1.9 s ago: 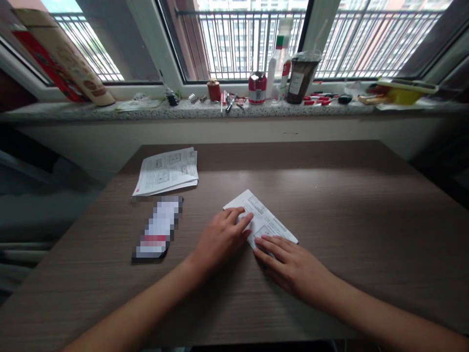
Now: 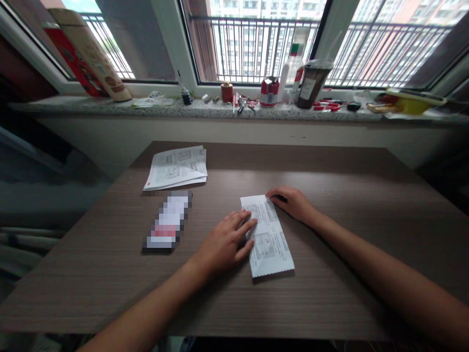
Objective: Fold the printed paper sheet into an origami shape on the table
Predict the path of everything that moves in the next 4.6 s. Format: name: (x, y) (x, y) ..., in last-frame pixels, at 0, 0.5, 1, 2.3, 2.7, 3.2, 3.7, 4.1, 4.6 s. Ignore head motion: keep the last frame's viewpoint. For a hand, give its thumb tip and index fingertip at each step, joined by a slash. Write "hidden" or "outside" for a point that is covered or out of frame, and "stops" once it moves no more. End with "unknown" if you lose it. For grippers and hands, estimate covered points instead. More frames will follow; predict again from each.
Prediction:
left hand: (252, 242)/(258, 222) (252, 242)/(259, 221) (251, 241)/(259, 221) (255, 252)/(259, 221) stops
right hand: (272, 199)/(268, 199) (276, 211)/(277, 211) (283, 234)/(285, 235) (283, 232)/(284, 233) (291, 266)/(292, 264) (282, 227)/(284, 229) (273, 198)/(275, 200) (273, 192)/(275, 194) (280, 219)/(270, 210)

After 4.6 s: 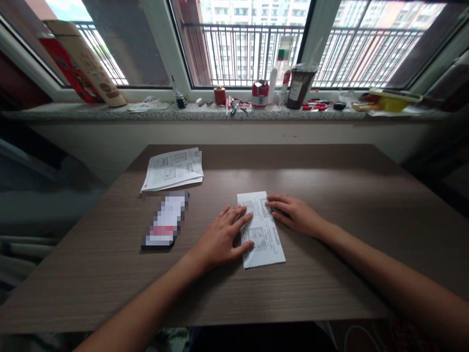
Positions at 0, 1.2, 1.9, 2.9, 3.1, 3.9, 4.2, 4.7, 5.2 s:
printed paper sheet: (260, 229) (255, 193) (257, 199) (255, 200) (255, 200) (257, 209) stops
left hand: (252, 244)/(255, 216) (254, 218)/(253, 202) (253, 222)/(258, 207) (253, 217)/(255, 213) (253, 219)/(256, 215) (262, 244)/(268, 231) (262, 244)/(267, 232) (263, 243)/(270, 227) (261, 242)/(269, 227)
right hand: (274, 214)/(264, 205) (280, 219)/(274, 211) (278, 223)/(269, 212) (278, 225)/(274, 220) (280, 219)/(274, 218) (278, 204)/(277, 204) (273, 202)/(273, 201) stops

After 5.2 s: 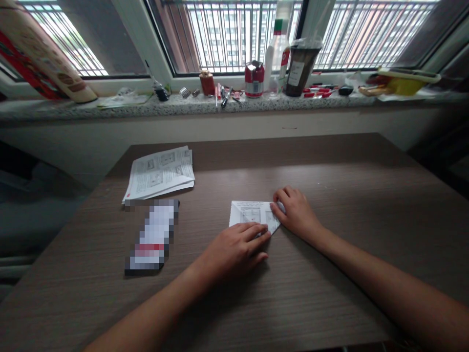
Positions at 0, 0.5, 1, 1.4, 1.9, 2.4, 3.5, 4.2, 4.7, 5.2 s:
printed paper sheet: (255, 216) (255, 216) (254, 216) (254, 212) (261, 213) (261, 211) (263, 213) (265, 215) stops
left hand: (264, 256)/(272, 237) (266, 254)/(272, 237) (266, 254)/(272, 237) (261, 246)/(269, 225) (259, 248)/(266, 233) (258, 239)/(263, 222) (261, 258)/(263, 228) (256, 243)/(263, 225) (256, 241)/(268, 227) (255, 242)/(269, 226)
right hand: (273, 204)/(275, 203) (273, 203)/(275, 202) (273, 203)/(275, 202) (283, 199)/(279, 204) (292, 228)/(284, 221) (289, 247)/(276, 235) (291, 234)/(280, 232) (289, 241)/(288, 231) (290, 240)/(282, 237) (289, 240)/(276, 233)

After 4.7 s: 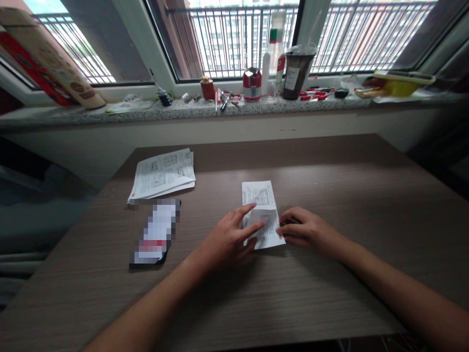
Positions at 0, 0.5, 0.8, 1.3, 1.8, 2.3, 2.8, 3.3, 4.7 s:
printed paper sheet: (262, 213) (264, 215) (264, 213) (265, 209) (253, 208) (256, 207) (258, 204) (264, 206) (260, 215)
left hand: (253, 238)/(264, 225) (252, 239)/(265, 224) (263, 250)/(275, 231) (246, 230)/(258, 223) (242, 227)/(249, 214) (248, 252)/(253, 217) (236, 227)/(246, 222) (237, 211)/(238, 210) (246, 232)/(260, 221)
right hand: (285, 238)/(278, 234) (285, 237)/(273, 231) (285, 238)/(273, 231) (287, 235)/(272, 225) (289, 232)/(275, 223) (297, 221)/(286, 218) (296, 225)/(287, 215) (295, 207)/(292, 210) (267, 202)/(267, 198)

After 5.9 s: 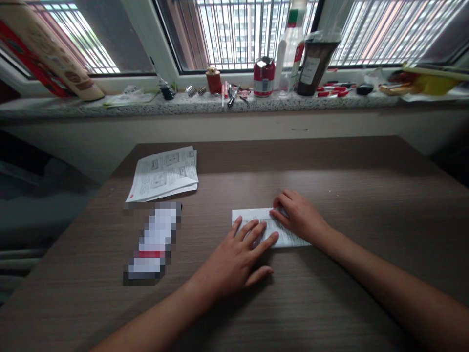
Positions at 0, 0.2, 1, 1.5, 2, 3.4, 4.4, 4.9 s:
printed paper sheet: (268, 228) (268, 228) (267, 229) (271, 227) (275, 228) (268, 242) (272, 264) (275, 266)
left hand: (272, 270)/(279, 236) (273, 271)/(279, 237) (273, 270)/(279, 237) (272, 268)/(279, 237) (282, 235)/(278, 224) (262, 221)/(258, 224) (255, 213)/(253, 206) (257, 215)/(254, 206)
right hand: (273, 211)/(276, 209) (273, 210)/(276, 209) (273, 210)/(276, 210) (305, 245)/(293, 230) (305, 260)/(293, 242) (297, 218)/(292, 212) (280, 221)/(276, 217) (283, 220)/(279, 218)

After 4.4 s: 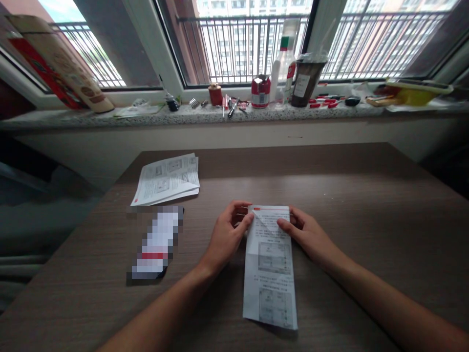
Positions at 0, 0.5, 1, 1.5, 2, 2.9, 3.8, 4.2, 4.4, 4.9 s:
printed paper sheet: (270, 262) (272, 264) (272, 265) (272, 265) (274, 266) (273, 268) (277, 268) (276, 271) (272, 271) (276, 267)
right hand: (277, 221)/(274, 219) (279, 220)/(276, 219) (279, 221)/(277, 221) (279, 222)/(276, 221) (285, 215)/(278, 222) (284, 214)/(279, 222) (285, 212)/(279, 221) (287, 210)/(281, 220) (287, 209)/(282, 221) (283, 216)/(278, 225)

